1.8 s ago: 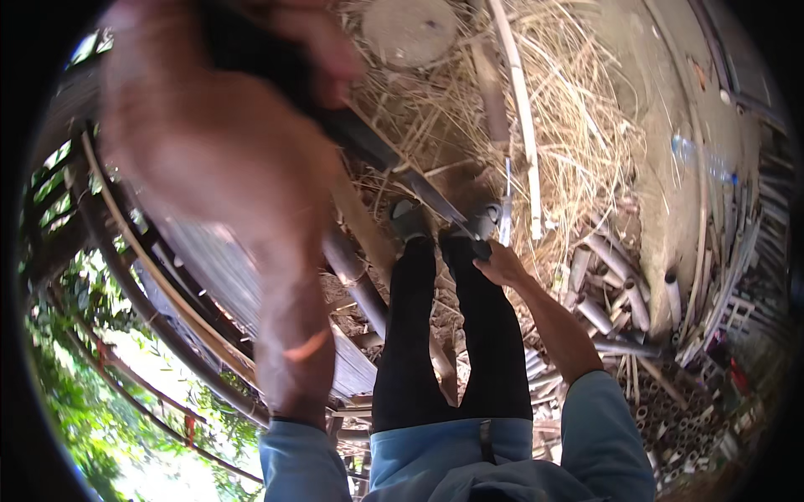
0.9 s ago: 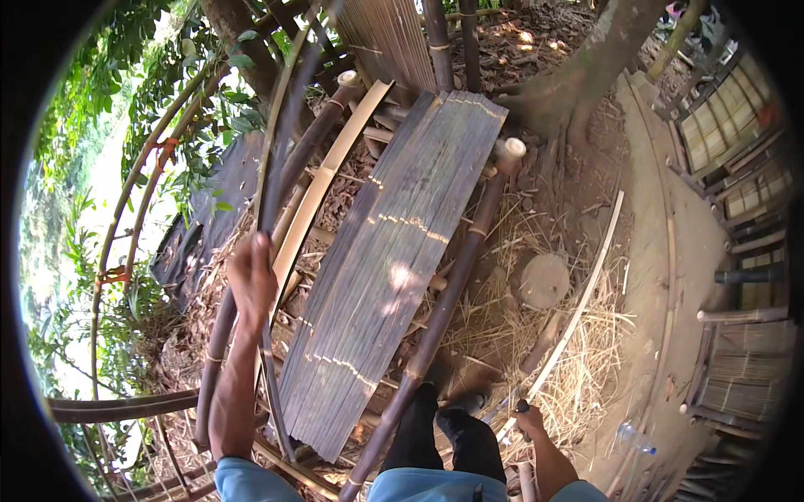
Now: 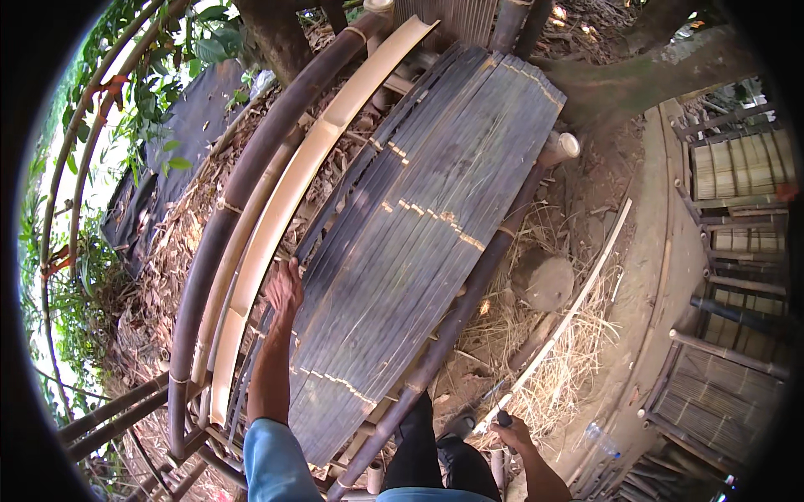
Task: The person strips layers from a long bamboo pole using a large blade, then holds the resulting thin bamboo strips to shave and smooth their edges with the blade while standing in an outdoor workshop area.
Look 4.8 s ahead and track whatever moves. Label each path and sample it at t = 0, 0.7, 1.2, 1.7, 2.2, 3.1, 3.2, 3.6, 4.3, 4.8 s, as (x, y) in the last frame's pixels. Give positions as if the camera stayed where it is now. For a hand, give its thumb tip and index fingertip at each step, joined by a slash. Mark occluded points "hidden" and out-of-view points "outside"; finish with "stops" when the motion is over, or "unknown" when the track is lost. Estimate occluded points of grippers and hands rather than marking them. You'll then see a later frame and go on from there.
machete with black handle: (501, 413) (500, 414) (497, 409) (499, 406) (495, 402) (494, 401) (491, 400) (489, 408) (553, 364) (549, 345)
dark split bamboo slat: (314, 236) (327, 225) (331, 226) (331, 224) (322, 234) (332, 222) (327, 220) (339, 205) hidden hidden
long bamboo slat with pale inner face: (569, 319) (569, 319) (569, 319) (569, 319) (569, 319) (569, 319) (569, 319) (569, 319) (569, 319) (559, 333)
left hand: (294, 259)/(288, 268) (302, 253)/(298, 248) (306, 247)/(304, 249) (309, 242)/(305, 246) (305, 251)/(303, 254) (308, 256)/(302, 256) (303, 258)/(293, 256) (306, 293)/(304, 288) (477, 342)/(474, 339) (484, 349)/(480, 346)
right hand: (490, 426)/(497, 427) (487, 425)/(495, 428) (486, 421)/(494, 424) (488, 417)/(494, 420) (486, 414)/(493, 415) (480, 412)/(488, 415) (478, 413)/(486, 414) (477, 429)/(483, 435) (534, 382)/(537, 386) (531, 354)/(535, 362)

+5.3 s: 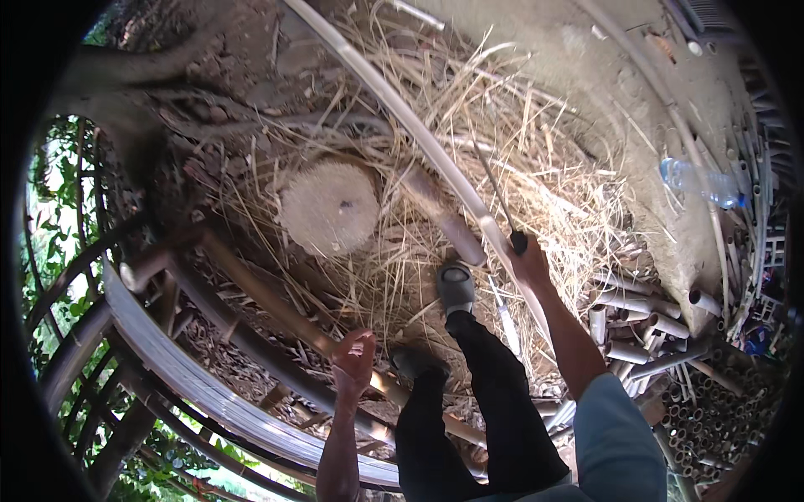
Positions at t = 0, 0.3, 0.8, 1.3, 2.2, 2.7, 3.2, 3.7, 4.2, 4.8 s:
machete with black handle: (501, 201) (522, 260) (532, 401) (507, 498) outside outside outside hidden hidden hidden
long bamboo slat with pale inner face: (433, 153) (435, 192) (456, 430) outside outside hidden hidden hidden hidden hidden
left hand: (370, 341)/(366, 333) (382, 356)/(380, 347) (342, 425)/(342, 415) outside outside unknown
right hand: (500, 245)/(517, 242) (518, 334)/(544, 305) (536, 450)/(555, 429) outside/(524, 501) outside outside outside unknown

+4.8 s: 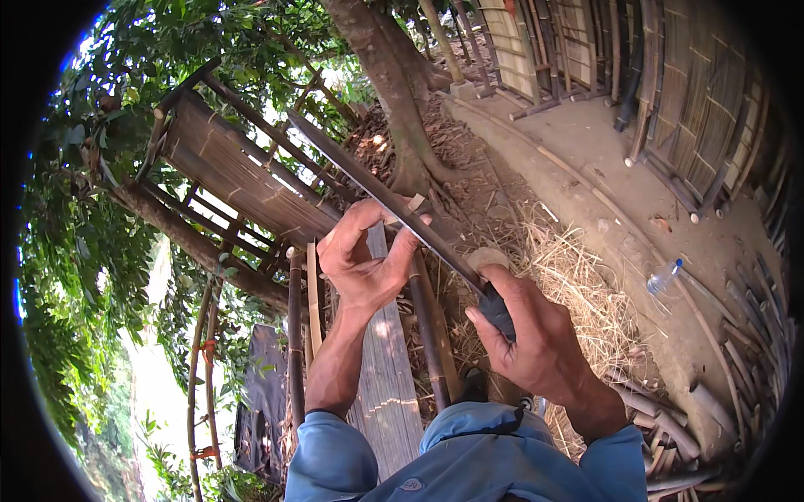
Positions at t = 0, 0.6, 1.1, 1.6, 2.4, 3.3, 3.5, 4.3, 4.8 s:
machete with black handle: (408, 220) (485, 179) (514, 190) (584, 247) (595, 355) (594, 339) (596, 334) (537, 198) (401, 236)
long bamboo slat with pale inner face: (421, 220) (454, 188) (493, 201) (551, 279) (554, 268) (548, 291) (542, 279) (566, 222) (494, 182)
left hand: (419, 223)/(400, 208) outside outside (497, 232)/(500, 212) (483, 329)/(483, 326) (507, 377)/(503, 376) (514, 368)/(511, 367) (617, 246)/(617, 170) (501, 142)/(478, 103)
right hand: (473, 319)/(489, 265) (529, 268)/(547, 236) (539, 249)/(556, 231) (586, 291)/(594, 286) (585, 378)/(594, 375) (592, 355)/(598, 348) (594, 352)/(601, 346) (563, 223)/(564, 222) (437, 238)/(435, 225)

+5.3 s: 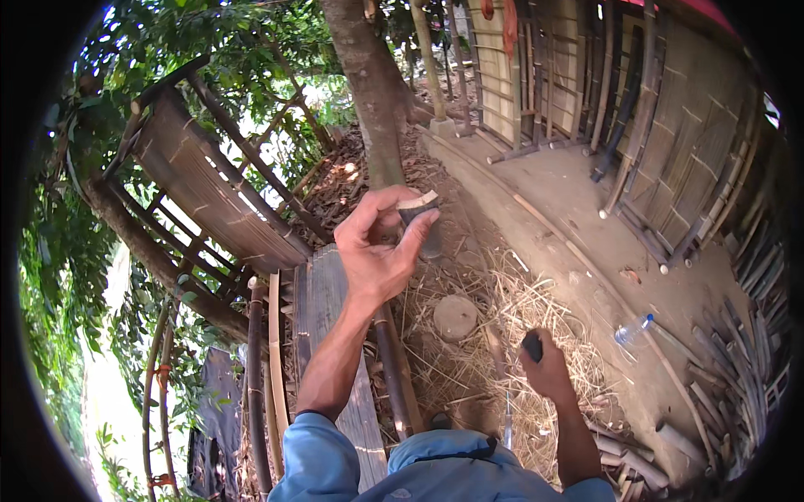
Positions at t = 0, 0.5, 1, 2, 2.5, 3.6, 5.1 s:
machete with black handle: (519, 319) (547, 237) (518, 243) (543, 247) (524, 253) (492, 166) (464, 214)
long bamboo slat with pale inner face: (423, 226) (458, 236) (456, 245) (474, 240) (466, 235) (452, 179) (444, 177)
left hand: (431, 219)/(412, 193) (503, 238)/(497, 218) (497, 243)/(495, 223) (609, 175)/(573, 157) (589, 191)/(566, 165) (470, 131)/(464, 124) (475, 139)/(468, 138)
right hand: (520, 348)/(528, 335) (552, 346)/(570, 301) (538, 349)/(553, 302) (551, 307)/(567, 290) (529, 312)/(542, 291) (510, 232)/(514, 219) (470, 234)/(474, 220)

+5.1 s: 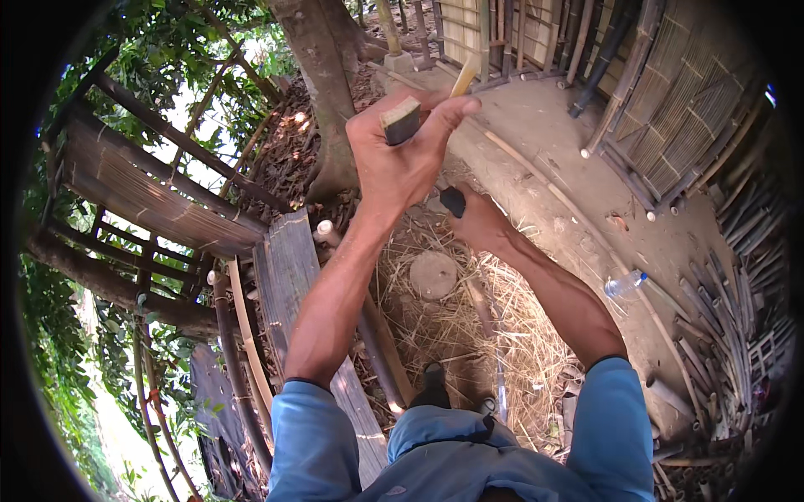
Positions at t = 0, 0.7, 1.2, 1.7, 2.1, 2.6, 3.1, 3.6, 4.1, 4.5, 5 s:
machete with black handle: (441, 190) (488, 224) (588, 297) (614, 307) (626, 289) (657, 353) (628, 393) (638, 385) (648, 371) (669, 378) (670, 382)
long bamboo slat with pale inner face: (410, 136) (395, 115) (493, 239) (510, 286) (524, 329) (583, 359) (581, 369) (597, 361) (610, 353) (656, 387) (648, 395)
left hand: (470, 106)/(454, 102) (375, 38)/(357, 28) (458, 128)/(480, 119) unknown
right hand: (451, 216)/(455, 195) (520, 310)/(522, 282) (594, 405)/(599, 369) (611, 391)/(616, 368) (610, 392)/(616, 356) (609, 456)/(648, 410) (586, 475)/(633, 434) (595, 469)/(641, 428) (607, 461)/(648, 417) (632, 453)/(660, 421) (635, 451)/(663, 419)

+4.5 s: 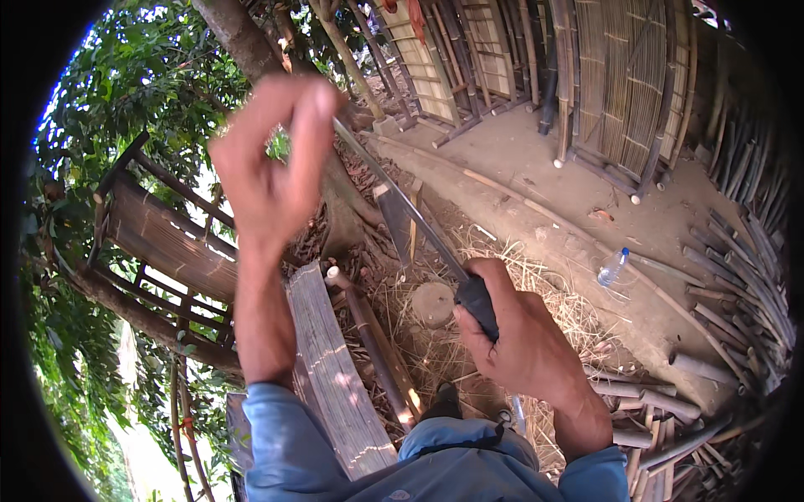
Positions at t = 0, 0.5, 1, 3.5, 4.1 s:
machete with black handle: (418, 220) (418, 221) (429, 280) (439, 267) (312, 193)
long bamboo slat with pale inner face: (397, 222) (391, 228) (418, 253) (289, 278) (315, 245)
left hand: (332, 101)/(333, 96) (427, 35)/(405, 47) (401, 205)/(421, 204) (115, 109)/(132, 114) (221, 145)/(238, 148)
right hand: (463, 313)/(472, 274) (462, 309)/(476, 272) (447, 321)/(459, 300) (460, 323)/(464, 309) (289, 187)/(302, 185)

